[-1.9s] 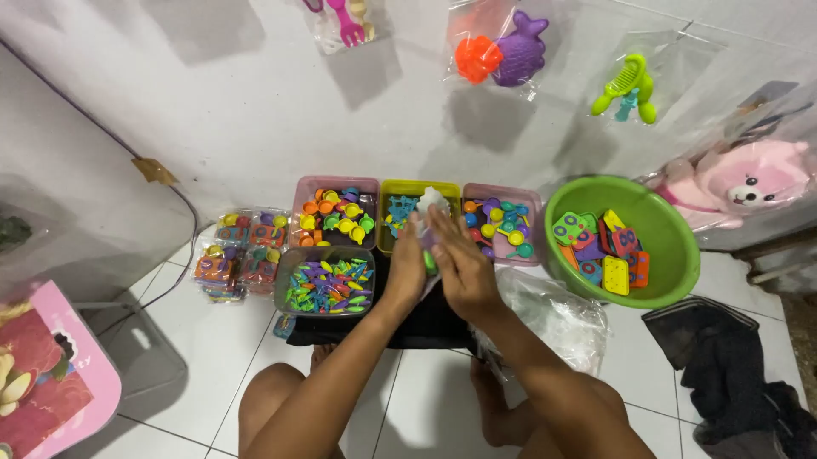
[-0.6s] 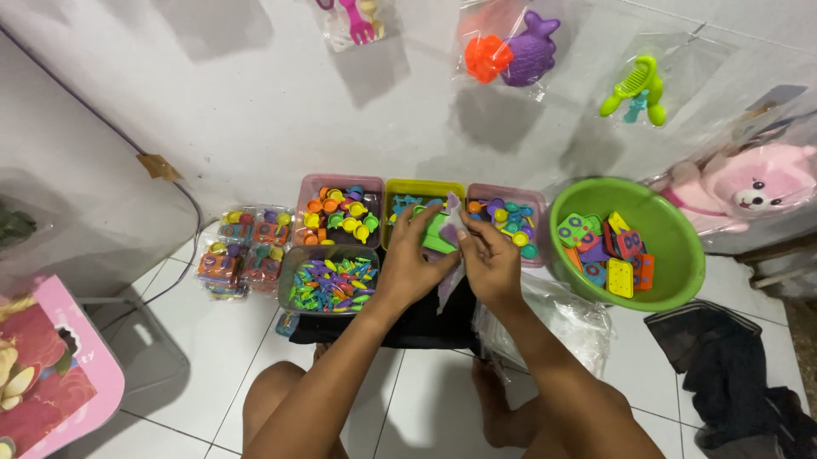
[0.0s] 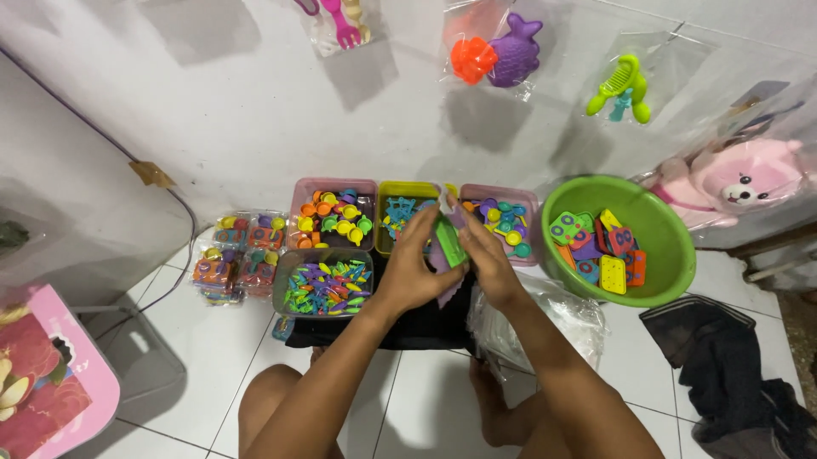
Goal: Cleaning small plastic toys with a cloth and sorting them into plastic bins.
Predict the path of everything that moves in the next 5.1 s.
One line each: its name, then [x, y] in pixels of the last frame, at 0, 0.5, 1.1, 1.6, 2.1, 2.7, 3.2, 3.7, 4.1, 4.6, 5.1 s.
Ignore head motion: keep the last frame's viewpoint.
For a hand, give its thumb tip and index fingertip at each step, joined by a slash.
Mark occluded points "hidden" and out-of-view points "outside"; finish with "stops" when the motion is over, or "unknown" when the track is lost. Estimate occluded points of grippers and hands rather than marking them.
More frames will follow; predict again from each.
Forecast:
green toy stove: [449, 242] [429, 230] [432, 230] [407, 213] [431, 225] [423, 237] [436, 229] [434, 232] [451, 227] [425, 230] [399, 222]
purple and grey cloth: [449, 252] [441, 222] [440, 217] [430, 215] [446, 244] [438, 242] [447, 235] [464, 254] [457, 258] [439, 225] [421, 224]
left hand: [463, 271]/[445, 208] [413, 222]/[438, 214] [425, 220]/[449, 219] [402, 208]/[413, 208] [432, 220]/[439, 197] [426, 224]/[431, 200] [444, 243]/[441, 207] [451, 244]/[439, 195] [461, 243]/[449, 198] [419, 217]/[432, 211] [392, 214]/[381, 190]
right hand: [462, 230]/[449, 199] [445, 234]/[432, 213] [442, 238]/[428, 213] [432, 249]/[418, 218] [451, 230]/[435, 206] [442, 233]/[431, 204] [455, 227]/[436, 213] [464, 226]/[451, 249] [480, 215]/[464, 220] [440, 239]/[428, 208] [418, 254]/[402, 230]

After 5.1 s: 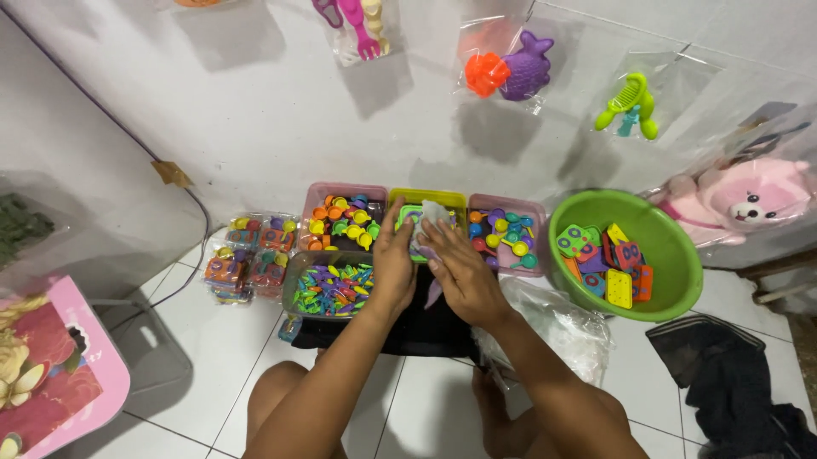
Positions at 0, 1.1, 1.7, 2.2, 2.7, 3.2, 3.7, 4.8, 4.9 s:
green toy stove: [411, 229] [438, 224] [431, 250] [430, 251] [428, 256] [429, 254] [426, 252] [428, 227] [423, 227]
purple and grey cloth: [433, 232] [460, 267] [439, 229] [436, 229] [432, 236] [434, 236] [432, 244] [443, 281] [451, 274]
left hand: [405, 221]/[395, 198] [445, 231]/[441, 213] [411, 219]/[443, 226] [403, 214]/[436, 239] [410, 213]/[430, 221] [410, 214]/[432, 226] [404, 211]/[427, 222] [409, 223]/[426, 199] [394, 217]/[425, 200]
right hand: [428, 262]/[414, 237] [481, 223]/[467, 231] [439, 253]/[428, 228] [438, 254]/[424, 233] [436, 260]/[422, 238] [439, 258]/[428, 247] [438, 261]/[425, 257] [469, 245]/[451, 239] [486, 238]/[470, 234]

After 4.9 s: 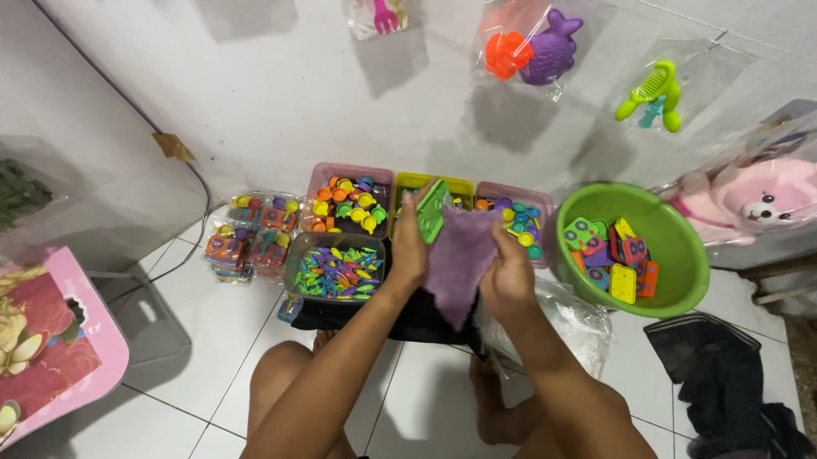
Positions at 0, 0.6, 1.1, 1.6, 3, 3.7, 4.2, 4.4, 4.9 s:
green toy stove: [431, 210] [430, 213] [436, 214] [431, 224] [433, 236] [425, 226] [448, 242] [449, 247] [448, 233]
purple and grey cloth: [458, 259] [434, 259] [458, 260] [447, 250] [447, 267] [450, 240] [462, 276] [468, 259] [473, 256]
left hand: [403, 199]/[434, 182] [402, 202]/[432, 187] [420, 194]/[434, 184] [411, 192]/[426, 201] [421, 197]/[427, 220] [401, 182]/[424, 205] [433, 202]/[445, 224] [447, 201]/[444, 221] [436, 195]/[463, 229]
right hand: [496, 223]/[480, 218] [437, 254]/[427, 250] [445, 251]/[451, 243] [451, 265]/[438, 242] [451, 260]/[437, 235] [453, 253]/[445, 232] [467, 236]/[469, 224] [469, 237]/[462, 226] [470, 230]/[469, 227]

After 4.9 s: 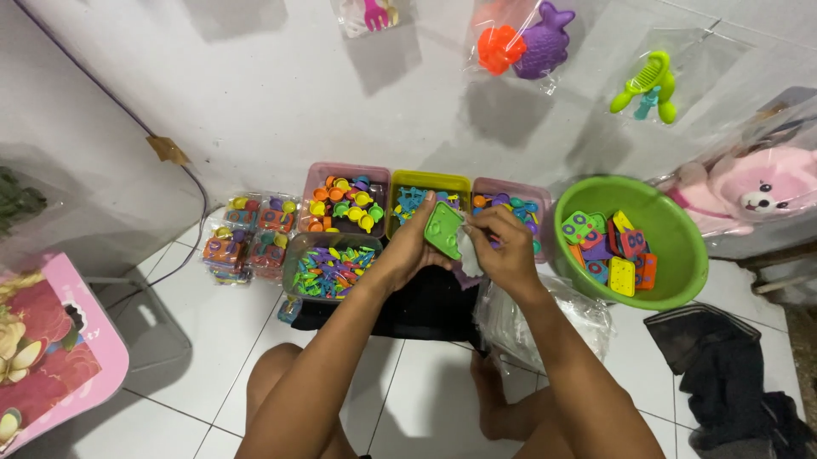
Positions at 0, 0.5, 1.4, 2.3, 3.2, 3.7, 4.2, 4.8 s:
green toy stove: [444, 229] [447, 228] [457, 249] [446, 235] [448, 230] [448, 233] [443, 227] [452, 231]
purple and grey cloth: [470, 252] [460, 256] [466, 253] [456, 229] [464, 234] [465, 236] [457, 232] [465, 245]
left hand: [432, 191]/[460, 225] [436, 197]/[455, 230] [455, 213]/[465, 250] [424, 210]/[459, 233] [428, 196]/[450, 223] [431, 200]/[457, 228] [422, 206]/[450, 220] [434, 205]/[468, 229]

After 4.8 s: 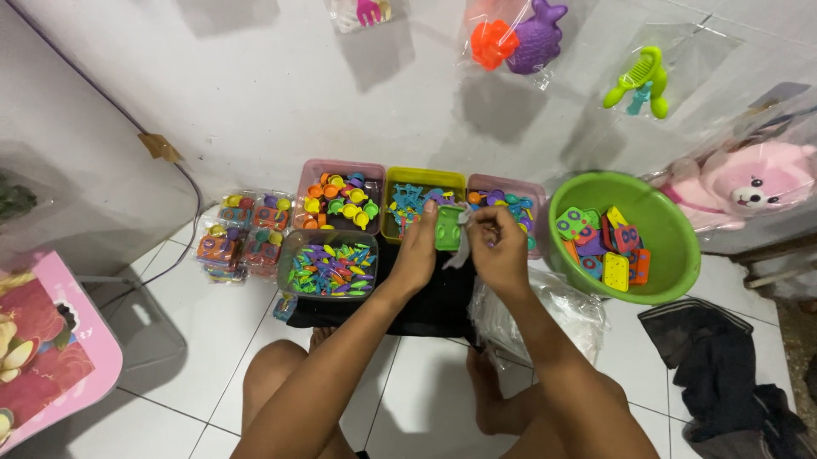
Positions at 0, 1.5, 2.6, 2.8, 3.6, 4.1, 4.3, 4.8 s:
green toy stove: [448, 228] [454, 230] [454, 226] [456, 227] [436, 236] [427, 227] [415, 217] [429, 233]
purple and grey cloth: [461, 242] [469, 240] [480, 244] [483, 244] [447, 257] [450, 241] [480, 232] [435, 216]
left hand: [430, 202]/[464, 227] [440, 206]/[460, 206] [479, 260]/[455, 183] [485, 259]/[447, 181] [437, 204]/[423, 190] [404, 188]/[427, 197] [379, 185]/[412, 192] [405, 193]/[433, 205]
right hand: [471, 225]/[473, 219] [475, 214]/[473, 207] [471, 220]/[475, 209] [478, 220]/[480, 217] [420, 276]/[432, 219] [462, 224]/[458, 219] [520, 201]/[514, 196] [445, 228]/[432, 208]

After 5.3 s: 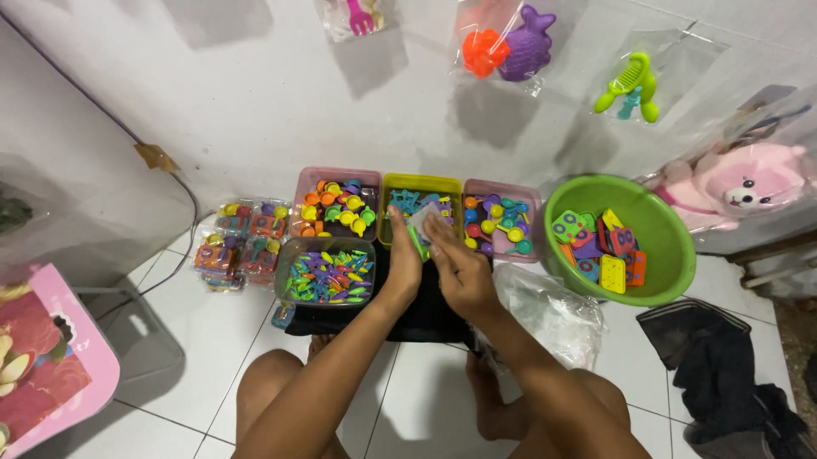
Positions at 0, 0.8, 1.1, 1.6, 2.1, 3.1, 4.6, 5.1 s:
green toy stove: [417, 238] [408, 240] [415, 241] [425, 239] [436, 237] [421, 230] [408, 228] [412, 227]
purple and grey cloth: [428, 222] [434, 223] [421, 230] [427, 251] [449, 244] [441, 228] [425, 233] [430, 231]
left hand: [386, 203]/[404, 206] [368, 190]/[404, 211] [385, 192]/[428, 216] [395, 201]/[426, 202] [424, 206]/[432, 199] [387, 199]/[428, 200] [355, 202]/[413, 199] [360, 203]/[416, 197]
right hand: [431, 247]/[421, 224] [414, 260]/[402, 239] [423, 259]/[410, 242] [427, 250]/[418, 230] [453, 234]/[442, 217] [450, 239]/[438, 216] [424, 250]/[413, 231] [429, 243]/[419, 229]

